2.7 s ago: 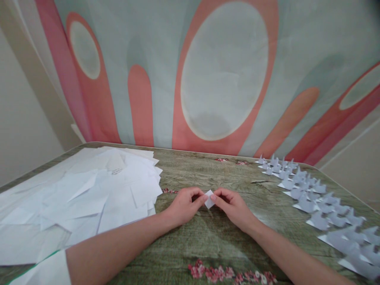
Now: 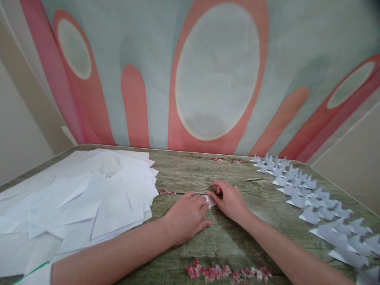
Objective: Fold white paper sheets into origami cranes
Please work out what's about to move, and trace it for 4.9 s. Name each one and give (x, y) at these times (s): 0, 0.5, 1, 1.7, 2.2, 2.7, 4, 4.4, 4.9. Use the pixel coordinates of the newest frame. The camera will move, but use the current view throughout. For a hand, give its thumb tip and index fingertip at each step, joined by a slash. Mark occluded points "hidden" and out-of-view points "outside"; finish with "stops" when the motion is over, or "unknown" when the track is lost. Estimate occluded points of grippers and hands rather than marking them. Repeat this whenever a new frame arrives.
left hand: (212, 225)/(211, 207) (211, 228)/(210, 208) (212, 227)/(211, 206) (209, 227)/(209, 209) (209, 221)/(210, 208) (207, 218)/(208, 209) (206, 219)/(205, 215) (208, 220)/(211, 212) (211, 230)/(213, 208)
right hand: (211, 193)/(212, 188) (211, 192)/(212, 187) (213, 201)/(210, 186) (214, 193)/(210, 188) (218, 206)/(211, 200) (216, 204)/(212, 204) (213, 199)/(213, 202) stops

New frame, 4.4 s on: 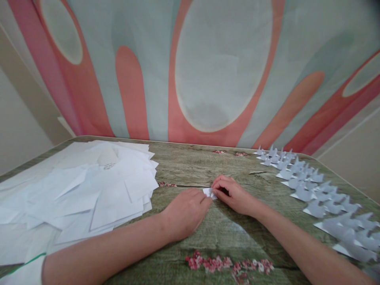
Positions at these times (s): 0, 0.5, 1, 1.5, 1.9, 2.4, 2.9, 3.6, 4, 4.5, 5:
left hand: (209, 213)/(211, 204) (212, 222)/(214, 201) (212, 222)/(213, 201) (212, 221)/(211, 203) (212, 222)/(211, 203) (212, 221)/(211, 203) (212, 221)/(211, 203) (212, 220)/(209, 205) (210, 217)/(205, 208) (206, 205)/(206, 204) (210, 211)/(212, 201)
right hand: (214, 192)/(214, 195) (215, 192)/(214, 194) (215, 192)/(215, 194) (216, 192)/(215, 193) (216, 192)/(215, 194) (216, 192)/(215, 193) (225, 192)/(212, 189) (223, 204)/(214, 200) stops

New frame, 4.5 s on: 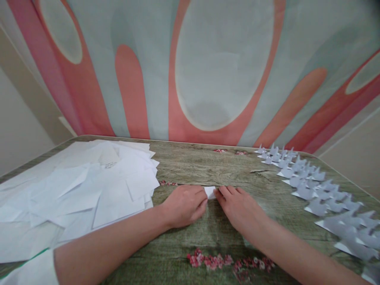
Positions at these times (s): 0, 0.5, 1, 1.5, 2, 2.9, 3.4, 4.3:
left hand: (207, 203)/(207, 202) (211, 209)/(213, 200) (207, 203)/(210, 199) (207, 200)/(208, 198) (206, 199)/(207, 198) (208, 193)/(206, 195) stops
right hand: (226, 201)/(218, 195) (226, 201)/(217, 196) (221, 195)/(213, 190) (216, 193)/(205, 188) (214, 193)/(213, 195) (215, 194)/(211, 195) (215, 194)/(212, 194) (231, 206)/(211, 199)

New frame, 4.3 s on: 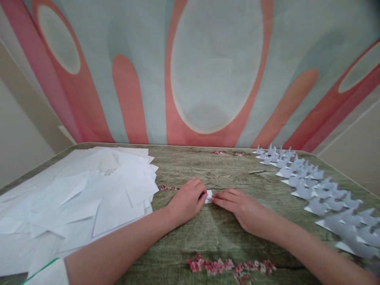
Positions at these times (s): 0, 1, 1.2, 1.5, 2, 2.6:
left hand: (206, 195)/(206, 198) (206, 197)/(210, 196) (208, 201)/(211, 197) (211, 217)/(215, 198) (213, 226)/(215, 199) (213, 226)/(214, 198)

